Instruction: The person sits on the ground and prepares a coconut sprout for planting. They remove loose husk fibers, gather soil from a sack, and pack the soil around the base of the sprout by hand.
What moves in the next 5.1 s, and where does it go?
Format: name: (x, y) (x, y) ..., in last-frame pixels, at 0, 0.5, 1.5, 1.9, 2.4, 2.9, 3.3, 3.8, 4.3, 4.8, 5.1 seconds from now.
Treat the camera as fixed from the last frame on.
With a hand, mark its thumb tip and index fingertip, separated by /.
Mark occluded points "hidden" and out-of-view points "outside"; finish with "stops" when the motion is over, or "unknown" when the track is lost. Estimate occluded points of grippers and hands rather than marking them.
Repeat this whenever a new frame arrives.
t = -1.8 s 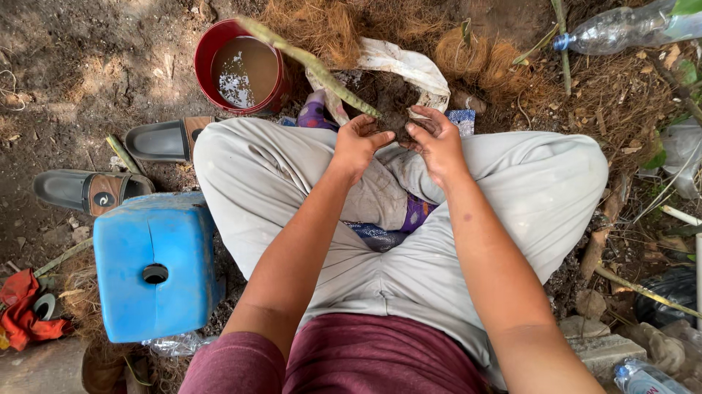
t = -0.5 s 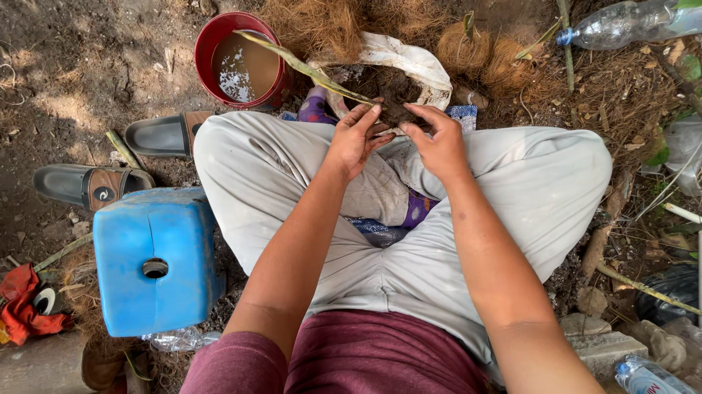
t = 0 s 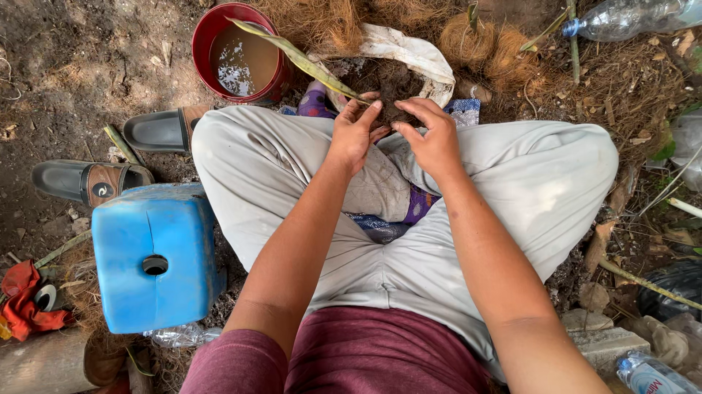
green sprout with soil ball: (327, 79) (328, 85) (326, 87) (324, 81) (324, 81) (316, 88) (325, 87) (322, 91) (319, 92) (323, 95) (328, 97)
left hand: (377, 104)/(377, 96) (383, 111)/(376, 98) (380, 109)/(370, 97) (384, 112)/(374, 99) (383, 110)/(377, 98) (381, 108)/(379, 101) (394, 120)/(389, 100) (393, 117)/(391, 100) (391, 120)/(390, 106) (389, 116)/(388, 105) (388, 120)/(388, 114)
right hand: (395, 128)/(399, 104) (393, 128)/(395, 109) (400, 128)/(402, 105) (406, 121)/(409, 104) (408, 116)/(411, 105) (398, 122)/(403, 108) (417, 111)/(417, 97) (406, 116)/(408, 101) (404, 117)/(406, 103) (399, 128)/(404, 103) (400, 132)/(403, 111)

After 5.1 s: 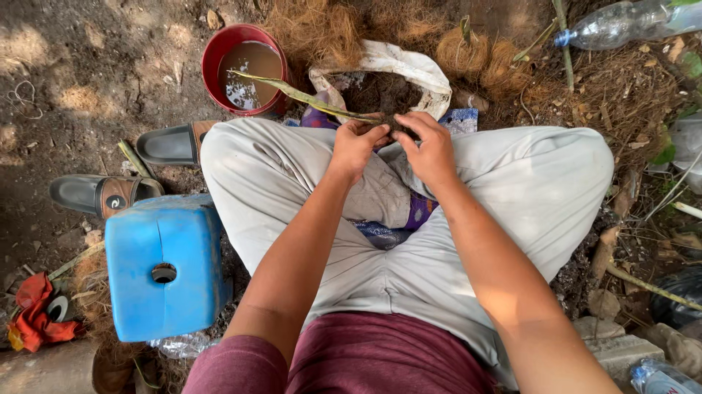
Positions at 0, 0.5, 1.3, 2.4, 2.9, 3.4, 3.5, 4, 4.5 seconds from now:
green sprout with soil ball: (325, 107) (323, 108) (322, 105) (315, 109) (319, 107) (329, 113) (337, 118) (352, 117) (356, 118)
left hand: (383, 128)/(384, 122) (385, 123)/(382, 118) (389, 125)/(381, 118) (381, 122)/(376, 105) (377, 114)/(375, 108) (390, 120)/(393, 117) (393, 121)/(397, 118) (398, 124)/(405, 124) (391, 120)/(404, 123)
right hand: (395, 138)/(397, 118) (401, 132)/(402, 117) (403, 130)/(410, 109) (402, 126)/(398, 112) (396, 127)/(396, 108) (408, 124)/(409, 104) (412, 121)/(411, 108) (421, 126)/(421, 117) (438, 130)/(439, 124)

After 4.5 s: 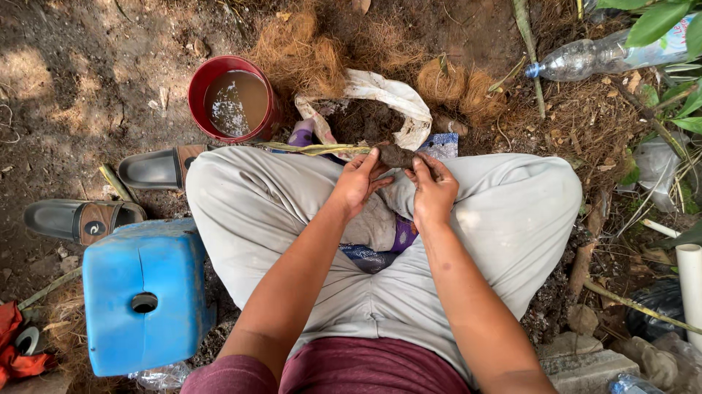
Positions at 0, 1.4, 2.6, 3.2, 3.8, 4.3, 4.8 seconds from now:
green sprout with soil ball: (340, 149) (329, 149) (325, 148) (333, 148) (319, 151) (319, 152) (322, 157)
right hand: (418, 161)/(419, 154) (390, 167)/(397, 153) (381, 165)/(380, 149) (392, 159)/(388, 155) (391, 162)/(393, 152) (397, 163)/(397, 150) (400, 164)/(398, 155)

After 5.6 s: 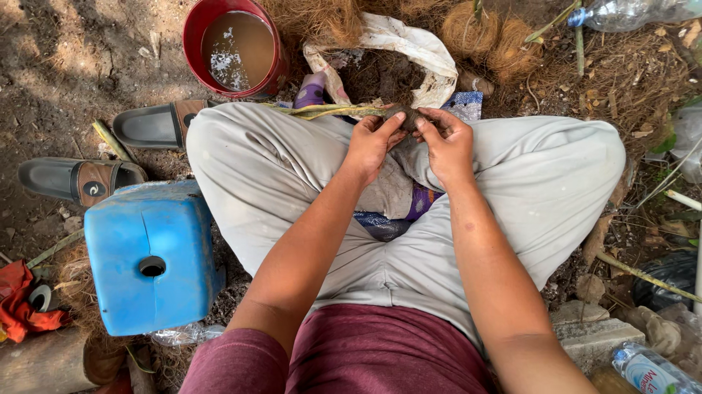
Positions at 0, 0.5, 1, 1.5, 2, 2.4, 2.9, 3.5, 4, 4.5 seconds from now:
green sprout with soil ball: (344, 109) (342, 111) (343, 91) (311, 76) (324, 76) (317, 83) (318, 85) (319, 78) (320, 80) (316, 84)
left hand: (398, 115)/(399, 115) (396, 114)/(399, 111) (384, 95)/(378, 87) (367, 70)/(361, 71) (359, 71)/(356, 74) (357, 84)/(353, 83) (378, 78)/(364, 83) (383, 88)/(359, 86) (376, 77)/(361, 79) (367, 79)/(348, 75)
right hand: (418, 122)/(419, 109) (413, 121)/(414, 111) (425, 65)/(428, 59) (398, 67)/(414, 40) (411, 75)/(412, 66) (419, 74)/(422, 60) (405, 72)/(411, 50) (395, 73)/(405, 55) (406, 65)/(415, 39) (405, 69)/(413, 40)

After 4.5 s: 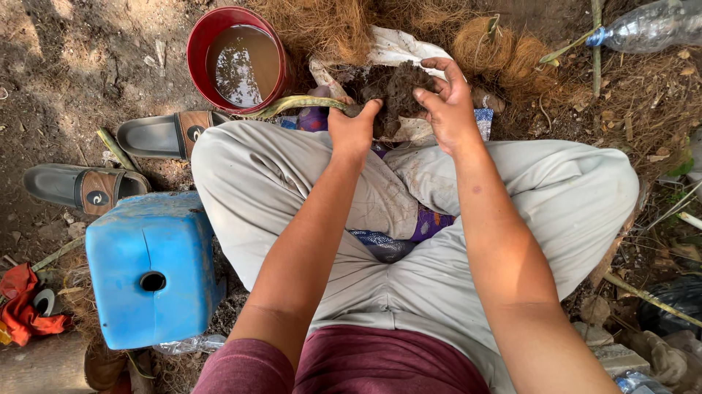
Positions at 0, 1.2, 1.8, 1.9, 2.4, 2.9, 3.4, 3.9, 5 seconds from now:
green sprout with soil ball: (322, 102) (322, 105) (335, 96) (336, 97) (322, 99) (312, 98) (321, 95) (309, 93) (381, 85)
clump of dark soil: (408, 86) (438, 78) (388, 86) hidden hidden hidden hidden hidden hidden
left hand: (376, 99)/(356, 91) (386, 109)/(367, 92) (386, 104)/(384, 99) (385, 102)/(391, 101) (360, 101)/(365, 94) (345, 88)/(336, 89) (369, 98)/(369, 89) (366, 84)/(356, 86) (394, 109)/(392, 108)
right hand: (417, 91)/(426, 61) (460, 78)/(470, 53) (407, 98)/(405, 67) (403, 97)/(407, 69) (429, 86)/(430, 75) (382, 110)/(386, 78) (425, 78)/(427, 69) (420, 86)/(429, 72) (436, 102)/(436, 85)

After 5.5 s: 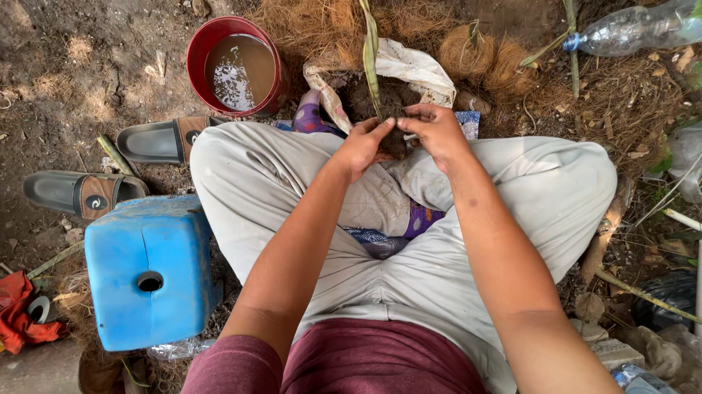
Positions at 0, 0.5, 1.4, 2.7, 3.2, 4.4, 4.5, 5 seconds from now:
green sprout with soil ball: (374, 88) (367, 89) (357, 89) (346, 83) (349, 98) (346, 84) (346, 81) (341, 88)
left hand: (391, 119)/(397, 121) (394, 131)/(395, 117) (378, 118)/(385, 117) (386, 127)/(385, 110) (377, 126)/(378, 119) (379, 122)/(382, 111) (379, 122)/(381, 112) (372, 115)/(376, 110)
right hand: (403, 118)/(403, 111) (404, 119)/(406, 108) (401, 132)/(396, 118) (399, 128)/(404, 106) (397, 146)/(392, 133) (398, 140)/(399, 114) (398, 139)/(396, 115) (391, 141)/(392, 109)

